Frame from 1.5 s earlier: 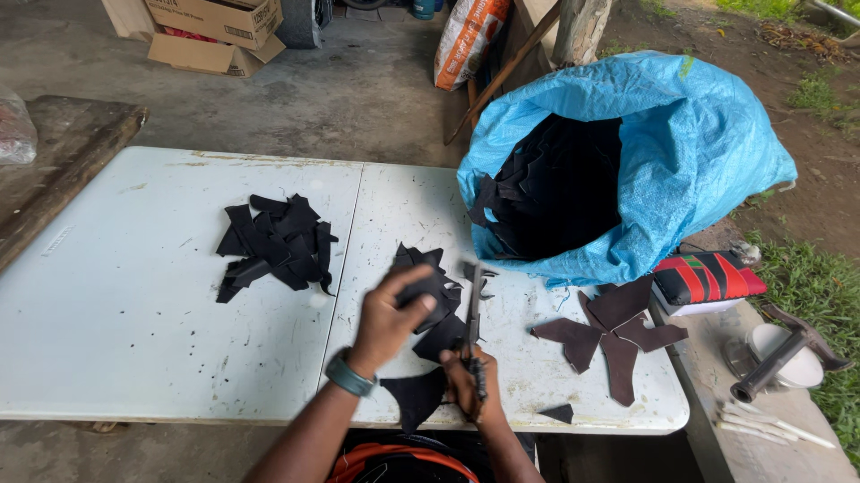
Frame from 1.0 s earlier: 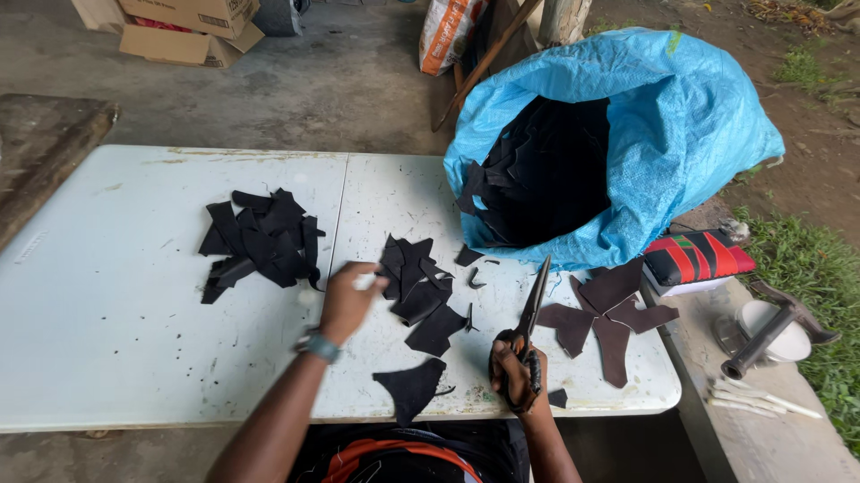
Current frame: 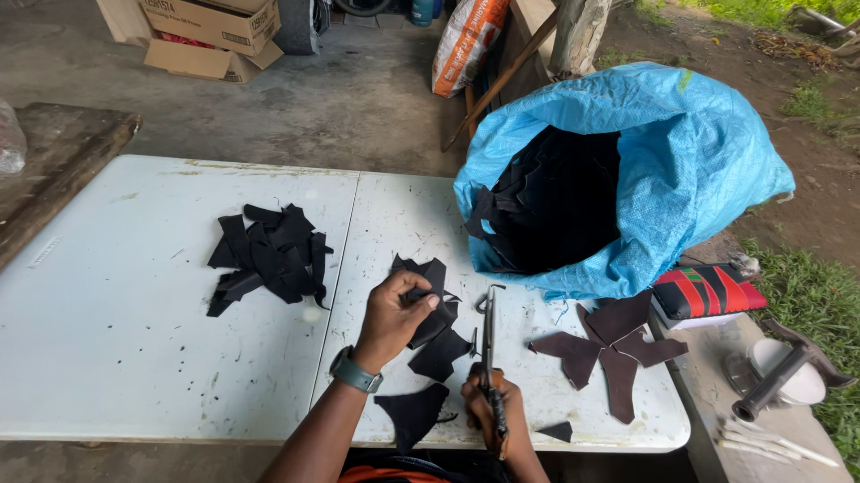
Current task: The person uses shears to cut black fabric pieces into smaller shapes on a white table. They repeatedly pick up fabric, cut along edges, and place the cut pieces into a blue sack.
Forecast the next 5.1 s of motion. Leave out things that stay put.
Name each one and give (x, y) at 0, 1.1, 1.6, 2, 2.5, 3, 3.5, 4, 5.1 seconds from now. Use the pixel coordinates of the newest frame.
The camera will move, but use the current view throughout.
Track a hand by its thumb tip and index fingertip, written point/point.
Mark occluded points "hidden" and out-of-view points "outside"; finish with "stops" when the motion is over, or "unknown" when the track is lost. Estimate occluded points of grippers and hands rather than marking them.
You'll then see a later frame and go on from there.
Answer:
large metal shears: (488, 369) (461, 371) (461, 367) (512, 377) (529, 370) (515, 355) (493, 350) (460, 377) (449, 373)
small black fabric scrap: (421, 291) (452, 325) (446, 337) hidden hidden hidden hidden hidden hidden
large pointed black fabric piece: (413, 413) (413, 413) (413, 413) (413, 413) (431, 399) (459, 329) (446, 296) (443, 288) (429, 308)
left hand: (435, 301)/(430, 289) (459, 342)/(460, 318) (458, 357)/(459, 334) (328, 308)/(293, 271) (452, 409)/(439, 369) (433, 335)/(431, 302) (450, 320)/(450, 294) (455, 313)/(456, 285) (438, 331)/(442, 278)
right hand: (468, 388)/(470, 391) (440, 389)/(443, 400) (440, 382)/(439, 394) (489, 386)/(486, 392) (505, 377)/(501, 391) (493, 364)/(487, 370) (468, 370)/(464, 372) (440, 394)/(443, 398) (429, 395)/(435, 401)

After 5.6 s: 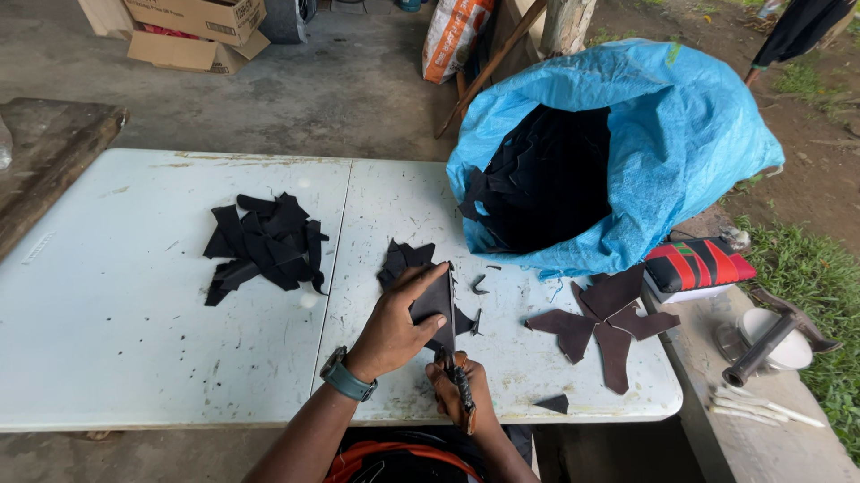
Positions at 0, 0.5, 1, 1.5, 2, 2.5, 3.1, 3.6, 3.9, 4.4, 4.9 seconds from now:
large metal shears: (453, 352) (461, 351) (505, 338) (514, 342) (508, 346) (501, 318) (458, 340) (474, 339) (475, 340) (461, 323) (485, 319)
large pointed black fabric piece: (433, 306) (441, 319) (261, 227) (267, 235) stops
angular black fabric piece: (443, 333) (443, 333) (443, 333) (446, 327) (429, 308) (467, 307) (423, 265) (400, 282) (392, 286) (418, 294) (403, 313)
left hand: (442, 320)/(444, 263) (451, 339)/(449, 278) (289, 238)/(246, 206) (436, 350)/(415, 318) (426, 305)/(408, 307) (450, 336)/(449, 323) (428, 285)/(433, 256) (389, 282)/(385, 232) (377, 287)/(373, 234) (416, 302)/(414, 287) (410, 313)/(411, 291)
right hand: (428, 366)/(436, 381) (435, 360)/(439, 375) (479, 347)/(482, 366) (489, 347)/(488, 365) (481, 352)/(485, 369) (470, 331)/(469, 330) (438, 365)/(434, 362) (452, 353)/(452, 368) (452, 353)/(453, 368) (430, 338)/(430, 343) (464, 338)/(456, 345)

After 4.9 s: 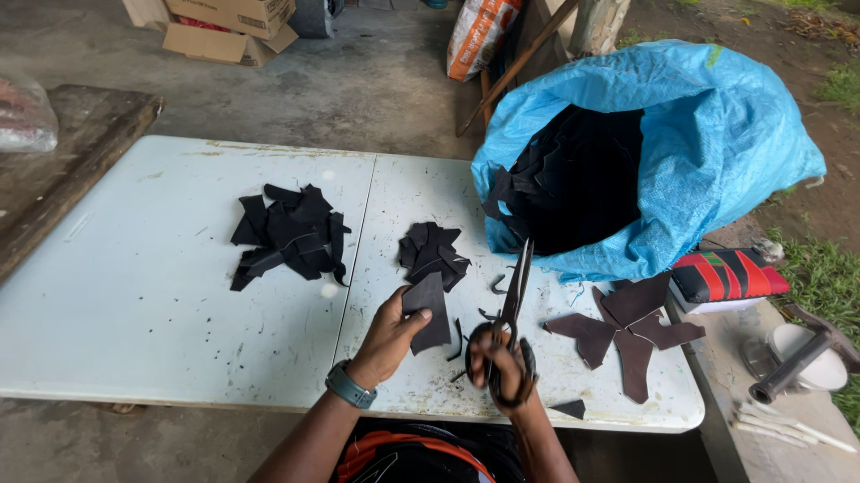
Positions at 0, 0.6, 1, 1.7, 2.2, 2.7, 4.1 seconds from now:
large metal shears: (508, 322) (456, 347) (462, 349) (510, 341) (508, 342) (521, 327) (510, 313)
angular black fabric piece: (426, 311) (432, 280) (431, 284) (312, 263) stops
squarish black fabric piece: hidden hidden hidden (439, 267) (451, 283) (468, 291) (448, 301)
left hand: (433, 312)/(435, 290) (445, 298)/(441, 268) (440, 297)/(437, 267) (431, 283)/(414, 290) (441, 298)/(422, 275) (451, 313)/(442, 272) (458, 315)/(460, 281)
right hand: (485, 340)/(477, 346) (439, 379)/(434, 373) (440, 366)/(444, 380) (483, 353)/(481, 362) (484, 352)/(483, 362) (498, 331)/(486, 332) (481, 338)/(473, 327)

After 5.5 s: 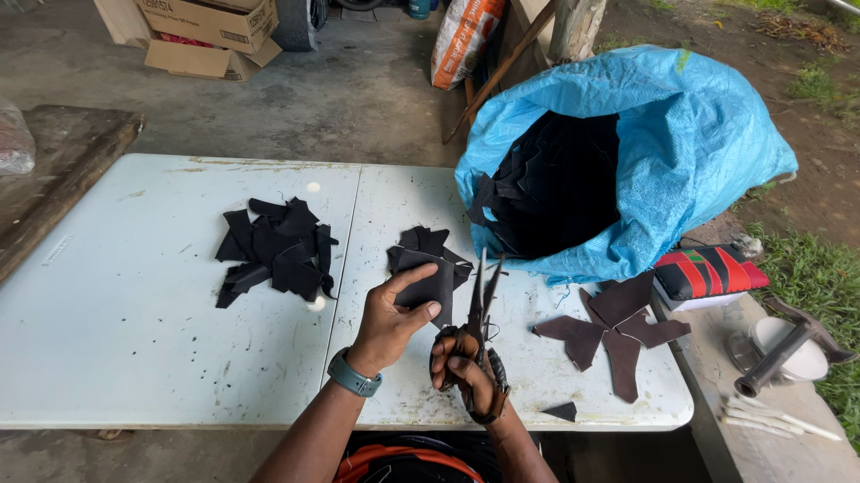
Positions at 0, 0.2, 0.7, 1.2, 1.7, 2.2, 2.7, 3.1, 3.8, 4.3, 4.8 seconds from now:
large metal shears: (476, 335) (493, 302) (508, 281) (493, 293) (463, 343) (468, 343) (475, 341) (471, 339) (508, 344) (510, 347) (479, 347)
squarish black fabric piece: (426, 286) (430, 301) (433, 331) (432, 314) (437, 280) (445, 291) (453, 307) (435, 296) (248, 264) stops
star-shaped black fabric piece: hidden hidden hidden hidden hidden hidden hidden hidden (408, 239) (417, 260) (421, 262)
left hand: (437, 306)/(435, 270) (445, 316)/(444, 277) (439, 327)/(439, 309) (446, 324)/(450, 300) (450, 294)/(452, 258) (459, 303)/(460, 267) (466, 323)/(469, 286) (445, 307)/(447, 275) (428, 262)/(414, 249) (418, 245)/(420, 233) (401, 254)/(396, 212)
right hand: (457, 356)/(440, 344) (457, 328)/(452, 317) (485, 300)/(470, 299) (464, 317)/(462, 317) (444, 373)/(446, 369) (447, 364)/(450, 367) (450, 358)/(452, 366) (450, 353)/(455, 369) (484, 351)/(486, 370) (484, 355)/(486, 371) (463, 369)/(452, 370)

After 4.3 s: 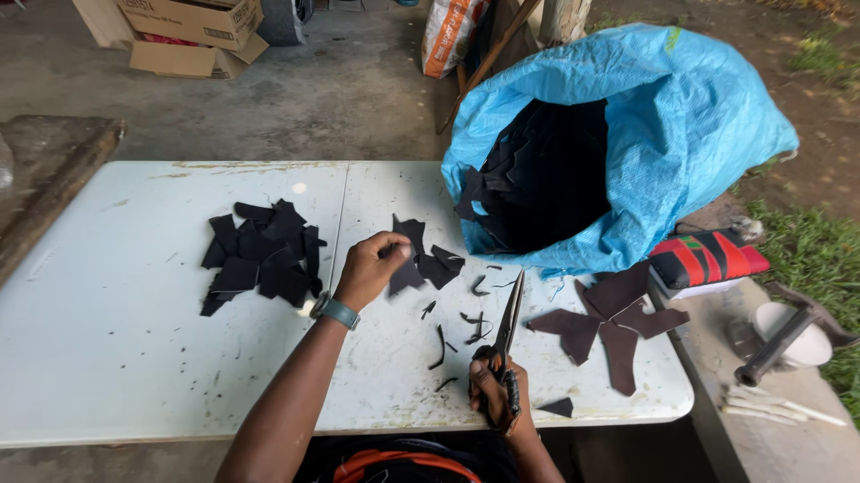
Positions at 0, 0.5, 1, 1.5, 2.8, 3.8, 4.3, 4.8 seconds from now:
large metal shears: (501, 352) (469, 353) (480, 338) (494, 291) (453, 349) (449, 352) (453, 352) (465, 347)
star-shaped black fabric piece: (403, 267) (405, 270) (417, 283) (430, 352) (434, 233) (435, 272) (436, 288) (444, 320)
left hand: (404, 251)/(405, 239) (385, 262)/(378, 221) (415, 279)/(402, 248) (418, 389)/(414, 344) (446, 284)/(449, 240) (442, 294)/(440, 246) (442, 312)/(441, 261) (453, 343)/(453, 289)
right hand: (475, 361)/(477, 377) (452, 377)/(442, 378) (445, 358)/(438, 349) (455, 314)/(458, 312) (432, 369)/(436, 371) (428, 371)/(433, 379) (428, 367)/(433, 377) (439, 364)/(435, 365)

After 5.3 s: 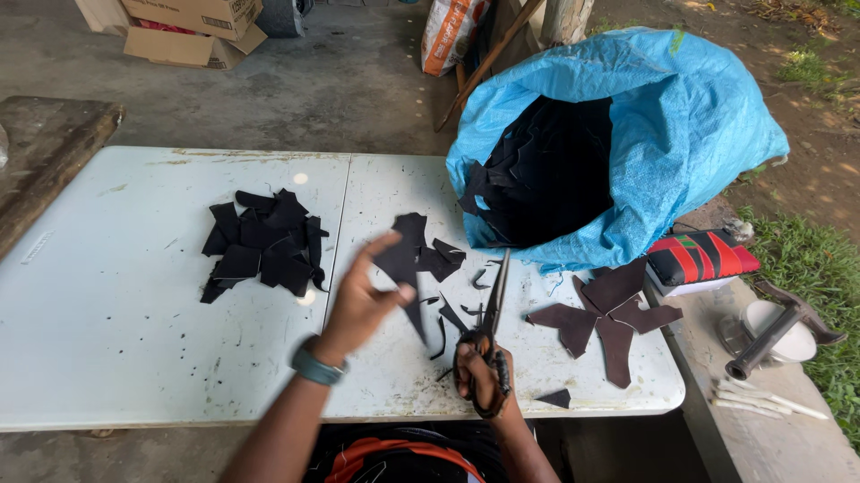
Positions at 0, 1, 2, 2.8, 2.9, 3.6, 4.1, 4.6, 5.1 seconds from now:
large metal shears: (488, 333) (517, 337) (465, 346) (466, 343) (479, 341) (503, 339) (507, 345) (504, 335) (482, 301)
star-shaped black fabric piece: (402, 267) (274, 238) (274, 238) (274, 238) (274, 238) hidden hidden hidden hidden
notched black fabric piece: (438, 262) (446, 252) (442, 261) (453, 287) (461, 298) (313, 215) (260, 232) stops
curved black fabric scrap: (400, 249) (400, 249) (400, 249) (400, 249) (400, 249) (400, 249) (405, 234) (427, 249) (418, 275)
left hand: (410, 289)/(394, 234) (428, 252)/(431, 256) (452, 281)/(450, 247) (465, 311)/(466, 272) (471, 320)/(473, 280) (330, 232)/(296, 198) (425, 250)/(413, 215) (422, 237)/(423, 232) (434, 289)/(434, 260)
right hand: (464, 345)/(466, 362) (493, 347)/(487, 361) (444, 367)/(447, 367) (447, 356)/(451, 364) (453, 352)/(454, 357) (478, 349)/(485, 370) (480, 351)/(486, 372) (479, 342)/(478, 339) (449, 318)/(448, 322)

